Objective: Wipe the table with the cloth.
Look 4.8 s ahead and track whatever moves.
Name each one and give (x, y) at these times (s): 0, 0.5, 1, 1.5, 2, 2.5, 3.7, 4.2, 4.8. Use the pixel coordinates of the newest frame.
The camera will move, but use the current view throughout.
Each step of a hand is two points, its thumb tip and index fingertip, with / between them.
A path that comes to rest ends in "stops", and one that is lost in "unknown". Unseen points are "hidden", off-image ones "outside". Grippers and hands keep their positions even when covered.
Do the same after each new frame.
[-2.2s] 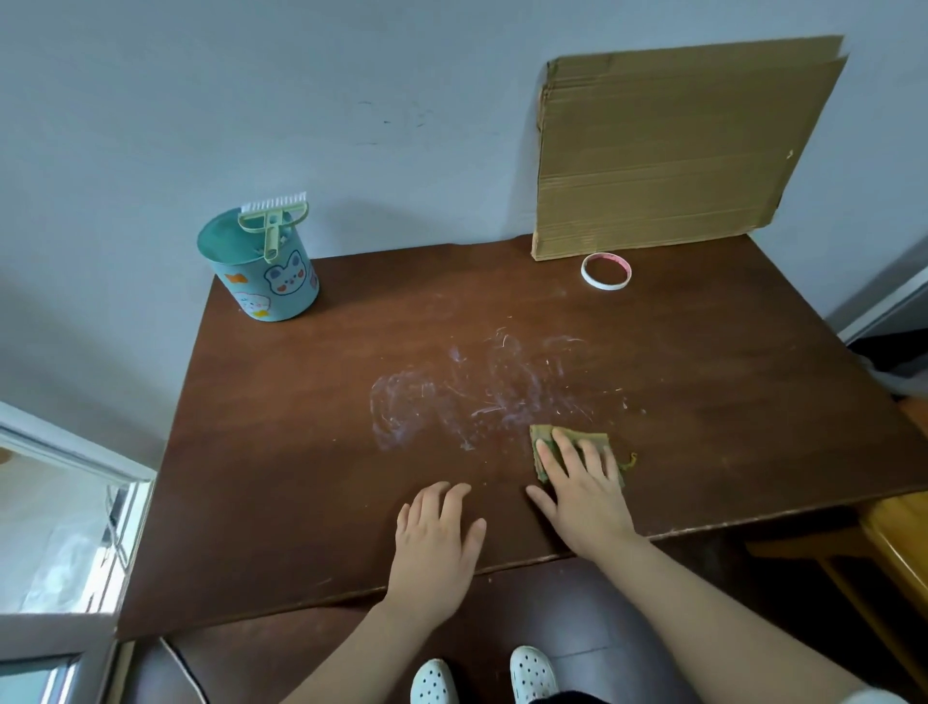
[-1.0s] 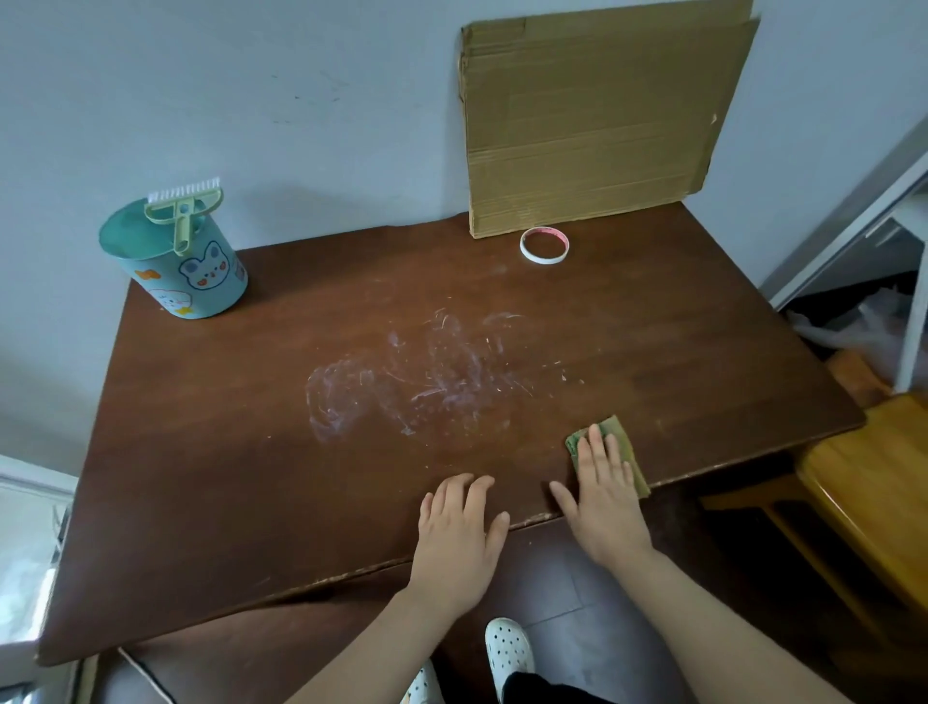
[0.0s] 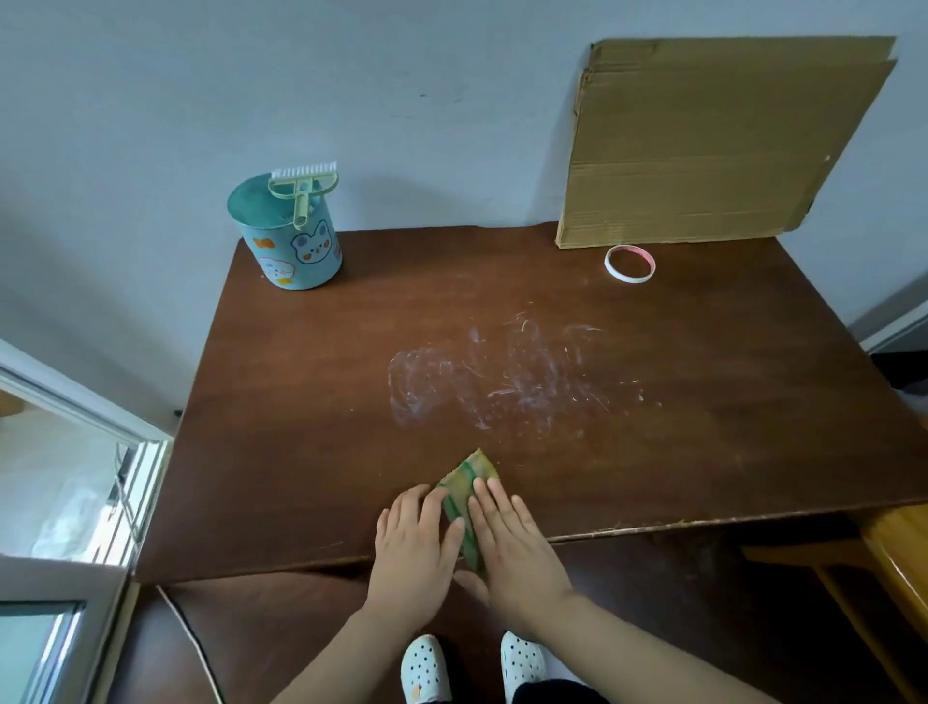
green and yellow striped cloth: (467, 494) (434, 489) (407, 488) (490, 416) (480, 405) (443, 370) (442, 292) (412, 285) (395, 264)
left hand: (454, 512)/(446, 482) (414, 509)/(406, 480) (383, 517)/(377, 488) (381, 474)/(376, 444) (365, 453)/(364, 425) (375, 406)/(370, 386) (391, 325)/(381, 312) (387, 299)/(381, 286) (373, 281)/(367, 272)
right hand: (451, 568)/(475, 500) (425, 550)/(436, 511) (379, 547)/(389, 483) (444, 447)/(477, 405) (451, 439)/(475, 397) (420, 401)/(436, 361) (428, 310)/(436, 286) (403, 302)/(408, 281) (383, 280)/(389, 261)

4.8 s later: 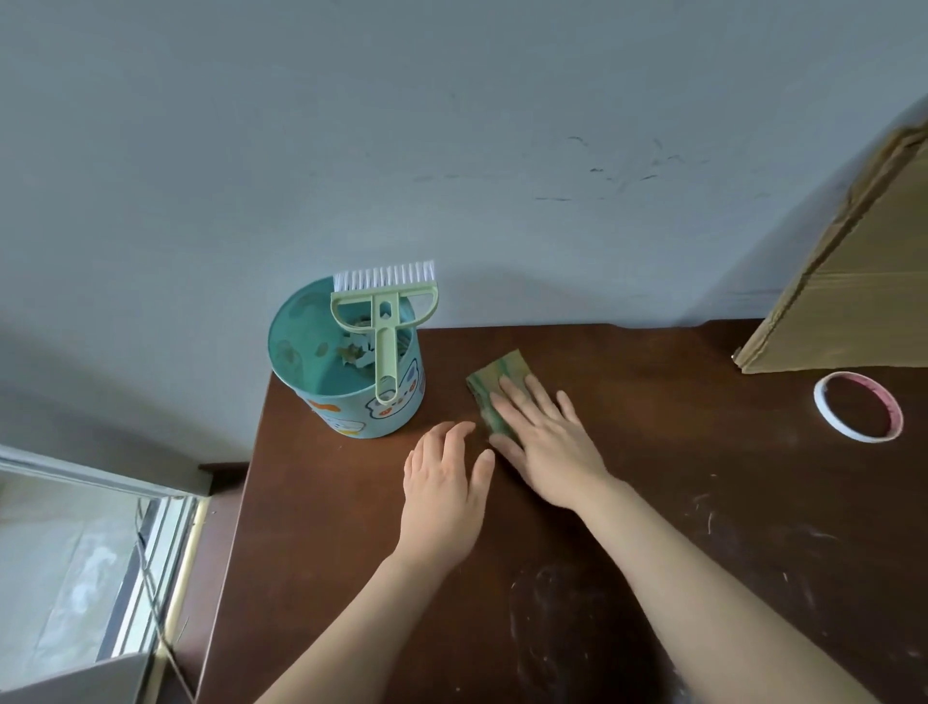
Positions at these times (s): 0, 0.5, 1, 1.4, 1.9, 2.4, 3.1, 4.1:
green and yellow striped cloth: (500, 389) (482, 352) (457, 341) (461, 453) (467, 504) (467, 504) (467, 504) (468, 474)
teal cartoon bin with brush on its rim: (351, 359) (351, 359) (351, 359) (351, 359) (354, 359) (369, 351) (556, 342) (571, 342)
left hand: (483, 447)/(470, 419) (464, 443)/(457, 420) (438, 461)/(437, 447) (431, 473)/(432, 467) (379, 440)/(294, 393) (402, 417)/(323, 358) (548, 435)/(495, 346) (392, 485)/(387, 444)
right hand: (492, 431)/(494, 386) (462, 386)/(471, 345) (439, 375)/(443, 339) (442, 505)/(446, 453) (379, 415)/(390, 342) (382, 409)/(406, 332) (567, 399)/(586, 324) (412, 521)/(453, 456)

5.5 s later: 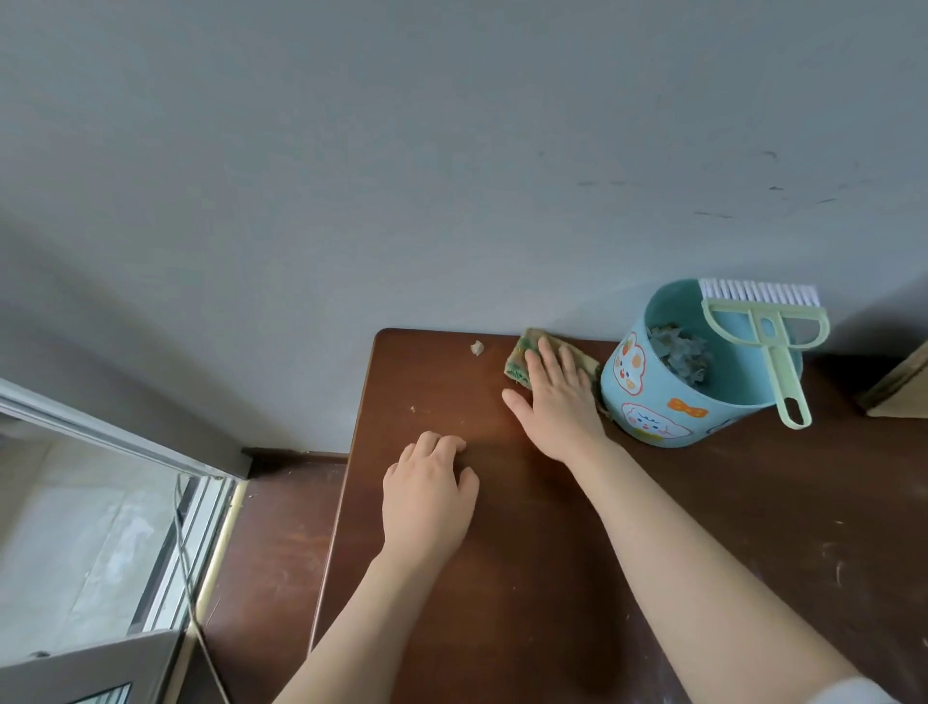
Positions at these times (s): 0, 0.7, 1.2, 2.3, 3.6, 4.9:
green and yellow striped cloth: (548, 364) (532, 400) (533, 401) (552, 407) (470, 395) (419, 421)
left hand: (461, 456)/(462, 433) (483, 347)/(467, 334) (493, 345)/(496, 347) (553, 354)/(543, 329) (430, 417)/(430, 389) (379, 442)/(385, 419)
right hand: (507, 385)/(531, 345) (517, 414)/(519, 392) (523, 418)/(522, 395) (518, 435)/(523, 391) (439, 442)/(435, 391) (391, 482)/(370, 439)

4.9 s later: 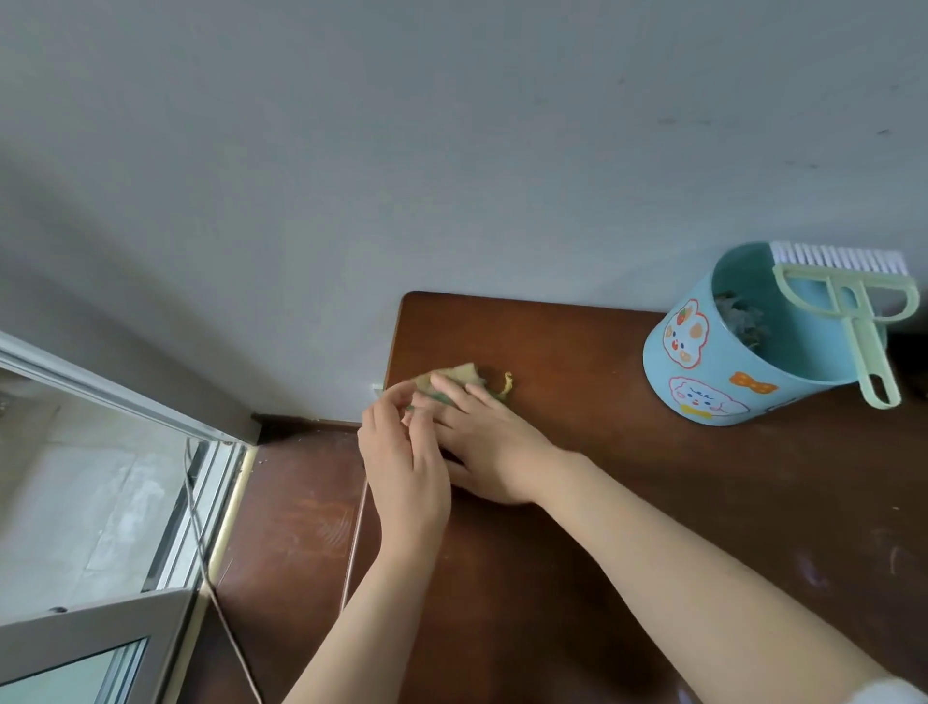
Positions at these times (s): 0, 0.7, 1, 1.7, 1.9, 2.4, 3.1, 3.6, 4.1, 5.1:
green and yellow striped cloth: (447, 390) (495, 439) (418, 419) (516, 451) (576, 447) (608, 494) (604, 528) (604, 528) (604, 528) (608, 496)
teal cartoon bin with brush on its rim: (754, 337) (754, 337) (754, 337) (754, 337) (754, 337) (754, 337) (762, 335) (671, 330) (529, 315) (520, 329)
left hand: (411, 410)/(418, 386) (445, 442)/(449, 417) (458, 467)/(455, 441) (515, 476)/(522, 454) (542, 475)/(546, 451) (616, 455)/(610, 428) (807, 413)/(730, 321) (708, 411)/(643, 311) (577, 394)/(499, 312) (565, 520)/(517, 433)
right hand: (422, 453)/(397, 408) (479, 506)/(454, 451) (421, 490)/(394, 436) (509, 536)/(487, 470) (577, 507)/(569, 445) (622, 562)/(598, 499) (748, 409)/(790, 327) (665, 405)/(710, 322) (537, 385)/(577, 299) (611, 541)/(610, 475)

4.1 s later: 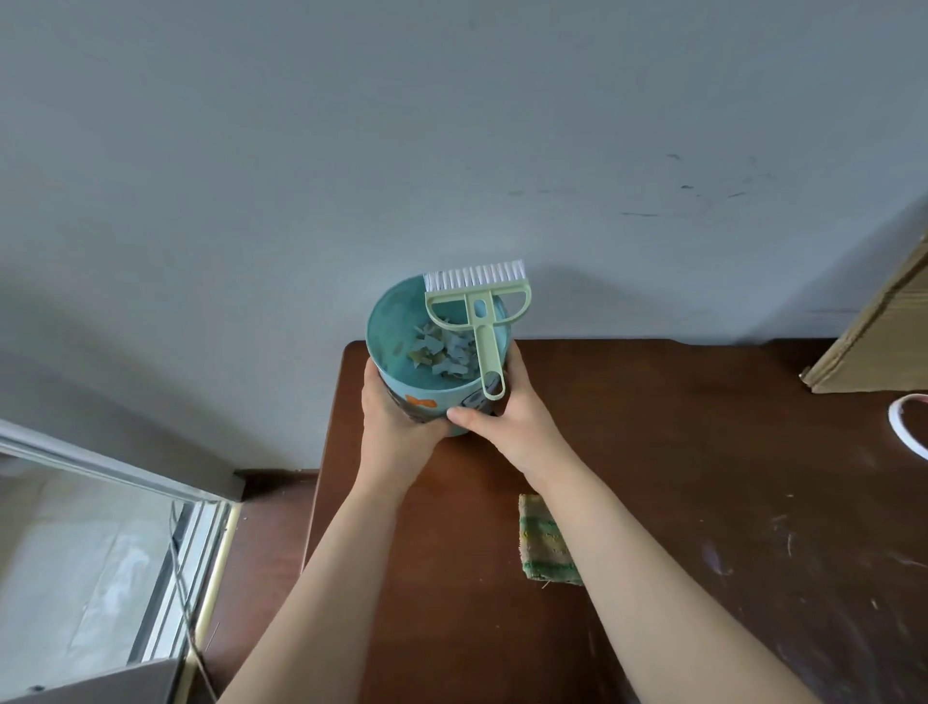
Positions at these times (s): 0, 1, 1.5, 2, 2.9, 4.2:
green and yellow striped cloth: (548, 540) (554, 512) (578, 523) (531, 521) (588, 505) (442, 495)
left hand: (477, 419)/(413, 354) (482, 533)/(439, 459) (499, 638)/(473, 559) (509, 647)/(477, 567) outside/(476, 618) outside/(366, 681)
right hand: (448, 414)/(480, 336) (525, 549)/(524, 489) (565, 621)/(570, 541) (520, 620)/(523, 533) (566, 583)/(575, 514) (376, 585)/(384, 517)

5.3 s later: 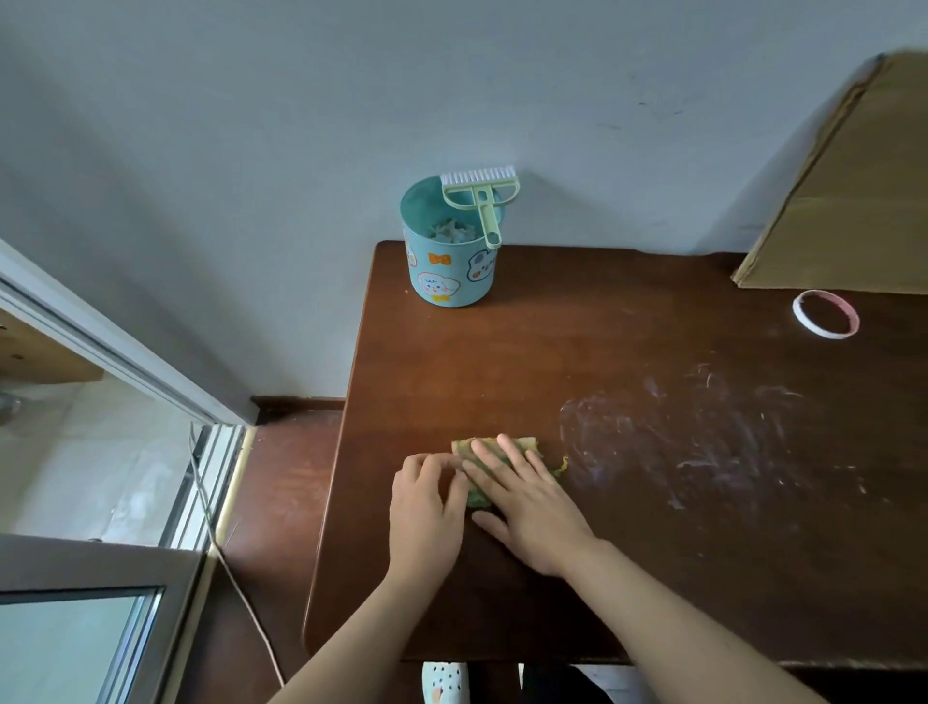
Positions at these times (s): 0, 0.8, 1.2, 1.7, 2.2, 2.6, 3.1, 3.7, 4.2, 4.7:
green and yellow striped cloth: (493, 467) (630, 422) (577, 441) (565, 415) (537, 428) (448, 505) (378, 508) (436, 547) (527, 513) (613, 517)
left hand: (457, 471)/(462, 460) (528, 471)/(526, 454) (557, 444)/(554, 432) (542, 455)/(538, 439) (479, 497)/(477, 478) (425, 516)/(423, 502) (382, 541)/(385, 528) (403, 559)/(406, 543) (463, 570)/(461, 552) (517, 571)/(517, 552)
right hand: (471, 508)/(464, 451) (592, 440)/(607, 399) (554, 477)/(547, 425) (531, 448)/(533, 399) (492, 455)/(509, 408) (428, 566)/(409, 507) (372, 572)/(347, 519) (392, 623)/(378, 557) (480, 545)/(492, 487) (567, 534)/(584, 485)

